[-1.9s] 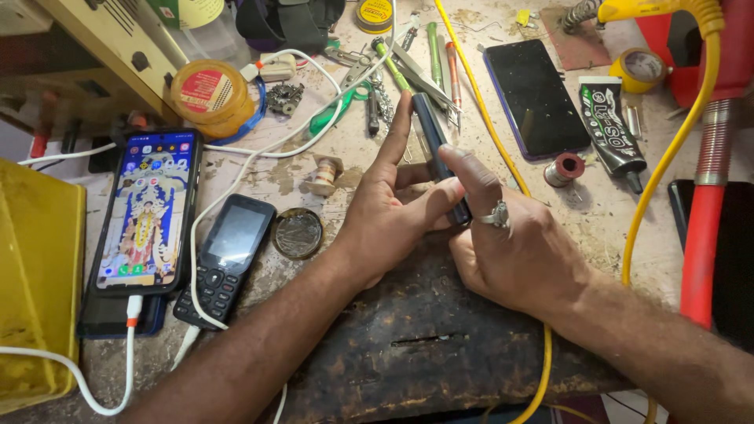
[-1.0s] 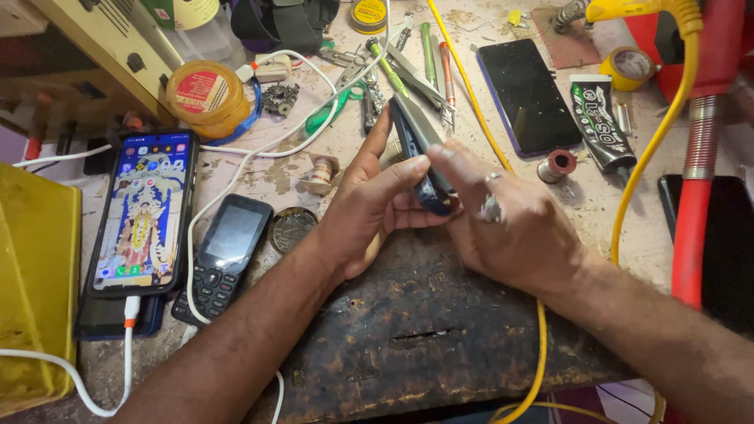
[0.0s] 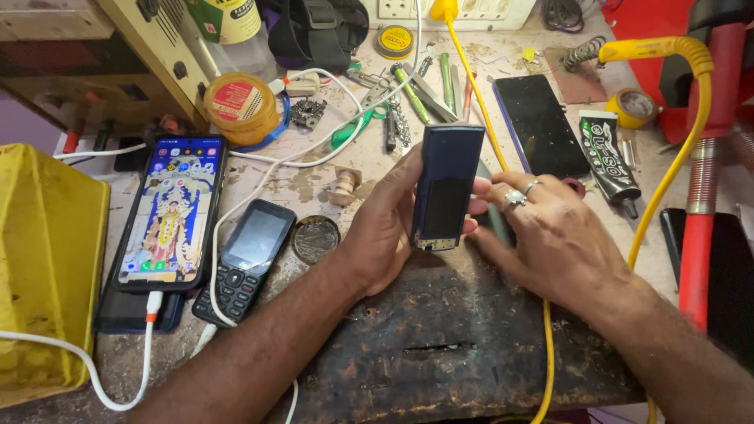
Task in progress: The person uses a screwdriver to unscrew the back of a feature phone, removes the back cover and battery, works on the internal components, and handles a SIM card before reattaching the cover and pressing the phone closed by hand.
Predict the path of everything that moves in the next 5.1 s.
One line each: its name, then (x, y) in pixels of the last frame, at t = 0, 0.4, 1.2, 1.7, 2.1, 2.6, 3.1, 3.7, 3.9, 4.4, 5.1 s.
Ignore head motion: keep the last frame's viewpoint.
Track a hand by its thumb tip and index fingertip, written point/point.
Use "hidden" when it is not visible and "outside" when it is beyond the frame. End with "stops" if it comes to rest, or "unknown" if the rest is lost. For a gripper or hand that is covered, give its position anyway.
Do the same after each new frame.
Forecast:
dark blue feature phone: (448, 187) (443, 193) (432, 192) (425, 191) (444, 193) (445, 239) (449, 234) (440, 235) (437, 251) (431, 251) (430, 259)
grey phone back cover: (496, 218) (515, 165) (509, 189) stops
light green screwdriver with black cap: (412, 97) (412, 97) (412, 97) (412, 97) (412, 97) (425, 86) (532, 58) (600, 164) (561, 154) (525, 163) (513, 156)
left hand: (412, 157)/(459, 144) (435, 166)/(417, 121) (471, 192)/(432, 163) (461, 169)/(436, 133) (478, 198)/(463, 140) (418, 179)/(498, 180) (415, 157)/(501, 179) (411, 159)/(487, 175) (413, 177)/(482, 188) (407, 180)/(468, 192) (406, 183)/(465, 196)
right hand: (472, 235)/(480, 196) (507, 192)/(520, 172) (424, 105)/(411, 81) (451, 78)/(449, 69) (424, 103)/(435, 80) (433, 99)/(444, 97) (533, 70)/(554, 32) (563, 168)/(580, 155) (527, 182)/(567, 138) (504, 184)/(570, 142) (482, 196)/(564, 126)

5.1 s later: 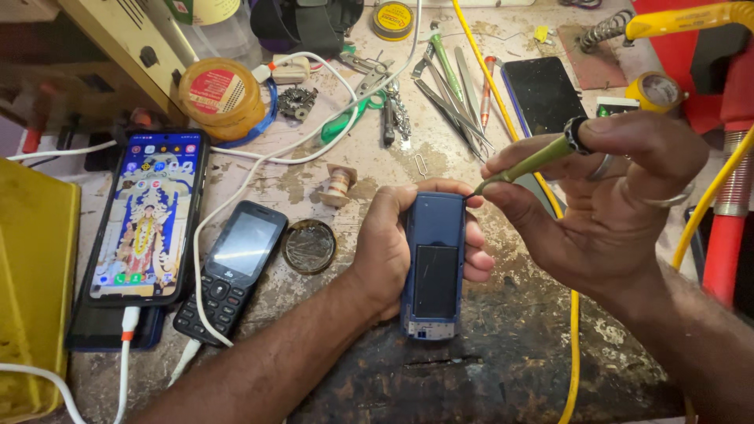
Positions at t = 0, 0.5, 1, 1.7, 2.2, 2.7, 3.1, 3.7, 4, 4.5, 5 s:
dark blue feature phone: (435, 265) (435, 265) (436, 258) (440, 261) (441, 263) (446, 261) (449, 268) (446, 282) stops
light green screwdriver with black cap: (530, 163) (519, 171) (515, 168) (529, 157) (524, 162) (530, 151) (541, 157) (543, 177) (539, 173) (541, 171) (547, 172)
left hand: (409, 184)/(472, 196) (409, 182)/(467, 195) (411, 173)/(464, 189) (427, 177)/(475, 198) (425, 178)/(475, 200) (423, 175)/(481, 192) (428, 181)/(478, 196) (431, 188)/(481, 206) (427, 188)/(477, 205) (427, 187)/(480, 207) (428, 182)/(483, 210)
right hand: (492, 201)/(589, 128) (482, 195)/(564, 128) (487, 185)/(567, 140) (480, 182)/(576, 122) (494, 184)/(572, 132) (505, 174)/(576, 108) (519, 173)/(592, 104) (513, 204)/(581, 146) (514, 208)/(579, 143) (508, 202)/(586, 122) (505, 201)/(601, 125)

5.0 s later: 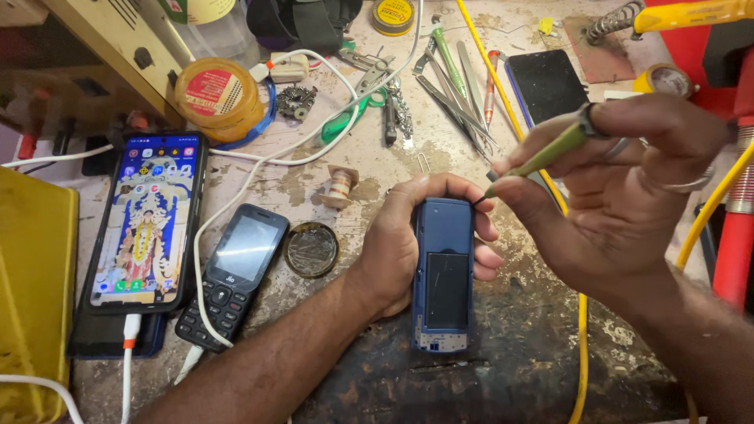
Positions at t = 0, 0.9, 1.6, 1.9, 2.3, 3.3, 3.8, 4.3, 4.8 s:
dark blue feature phone: (444, 274) (451, 259) (461, 241) (459, 241) (458, 235) (464, 248) (461, 252) (456, 258) (457, 264)
light green screwdriver with black cap: (542, 157) (548, 128) (545, 129) (544, 127) (558, 120) (547, 146) (520, 173) (493, 186) (516, 159)
left hand: (425, 173)/(482, 200) (419, 156)/(482, 181) (442, 150)/(487, 167) (437, 147)/(484, 166) (432, 146)/(491, 161) (452, 154)/(502, 183) (452, 157)/(503, 181) (444, 166)/(494, 188) (448, 167)/(498, 192)
right hand: (502, 190)/(599, 107) (521, 165)/(597, 86) (507, 171)/(594, 95) (505, 169)/(587, 86) (525, 164)/(624, 75) (526, 170)/(629, 112) (475, 196)/(589, 162) (467, 199)/(519, 179) (462, 194)/(577, 142)

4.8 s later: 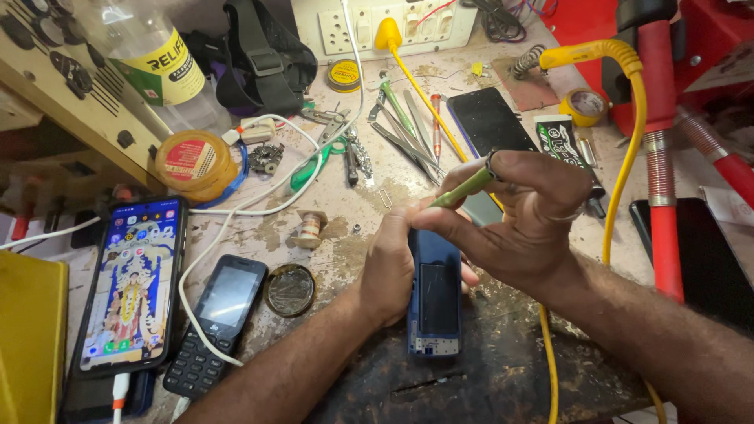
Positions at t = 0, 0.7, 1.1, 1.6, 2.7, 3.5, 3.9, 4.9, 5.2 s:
dark blue feature phone: (435, 291) (434, 286) (432, 285) (430, 280) (434, 273) (438, 271) (440, 269) stops
light green screwdriver with black cap: (462, 188) (444, 194) (450, 189) (442, 181) (449, 166) (460, 157) (457, 164) (462, 155) (456, 155)
left hand: (413, 201)/(463, 218) (410, 202)/(460, 199) (417, 203)/(458, 209) (414, 196)/(462, 206) (401, 174)/(459, 211) (405, 174)/(466, 210) stops
right hand: (424, 224)/(505, 169) (432, 223)/(480, 174) (417, 225)/(481, 169) (429, 212)/(476, 156) (430, 191)/(482, 131) (425, 196)/(487, 124) (431, 193)/(483, 126) (433, 186)/(492, 116) (448, 184)/(492, 113)

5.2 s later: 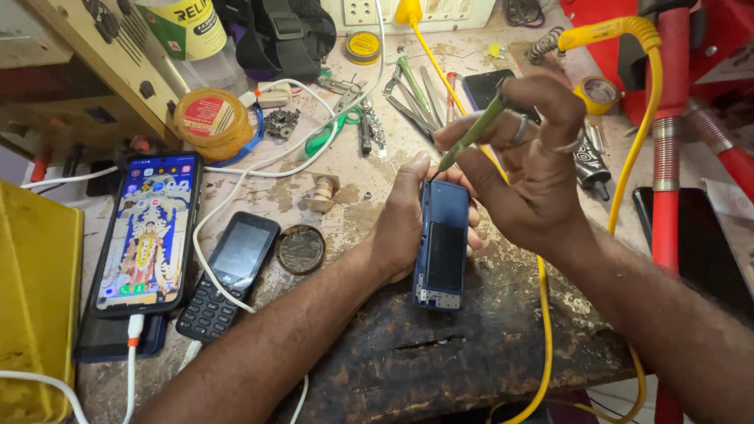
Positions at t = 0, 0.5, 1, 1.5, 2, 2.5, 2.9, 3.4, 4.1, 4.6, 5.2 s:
dark blue feature phone: (442, 244) (442, 245) (440, 246) (440, 248) (440, 250) (439, 250) (440, 250) (442, 247) (443, 239) (425, 195) (424, 183)
light green screwdriver with black cap: (472, 133) (479, 133) (474, 134) (474, 135) (475, 131) (482, 135) (477, 128) (483, 129) (489, 108) (509, 86) (527, 85)
left hand: (421, 153)/(470, 192) (421, 155)/(469, 192) (425, 157)/(469, 194) (425, 165)/(470, 193) (426, 168)/(478, 193) (425, 169)/(471, 188) (425, 169)/(472, 188) (425, 166)/(468, 184) (427, 159)/(465, 177) (447, 176)/(423, 182) (465, 198)/(426, 143)
right hand: (461, 163)/(512, 92) (454, 162)/(516, 92) (456, 157)/(510, 96) (465, 162)/(522, 97) (468, 171)/(524, 97) (455, 169)/(524, 97) (461, 169)/(526, 94) (454, 168)/(528, 94) (462, 141)/(538, 55) (484, 107)/(564, 31) (513, 106)/(565, 29)

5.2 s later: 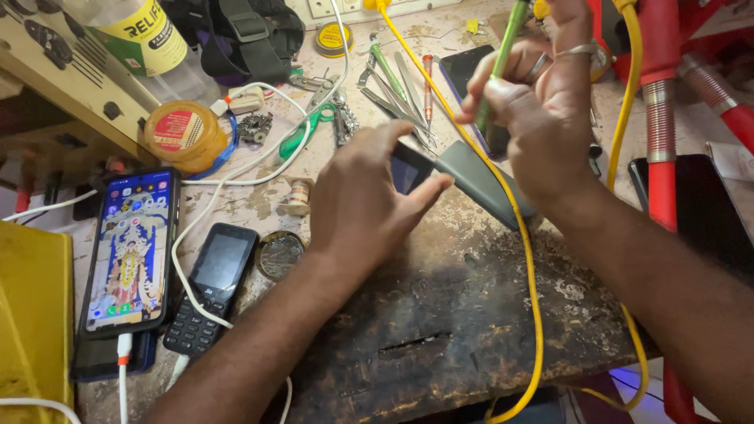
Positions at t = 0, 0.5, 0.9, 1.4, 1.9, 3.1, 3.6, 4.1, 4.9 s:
dark blue feature phone: (406, 174) (385, 171) (389, 169) (385, 166) (383, 161) (419, 183) (396, 176) (398, 162) (432, 131)
light green screwdriver with black cap: (503, 59) (418, 130) (426, 136) (430, 141) (427, 144) (450, 136) (444, 139) (450, 135) (489, 91)
left hand: (450, 186)/(405, 132) (303, 101)/(376, 99) (290, 108)/(374, 75) (287, 124)/(381, 84) (301, 140)/(388, 105) (279, 95)/(390, 74) (309, 126)/(363, 48) (333, 133)/(332, 41) (389, 110)/(410, 100)
right hand: (490, 84)/outside (412, 142)/(400, 150) (418, 138)/(410, 151) (420, 139)/(406, 149) (417, 144)/(403, 151) (444, 132)/(410, 96) (431, 144)/(411, 135) (438, 138)/(422, 126) (468, 103)/(455, 78)

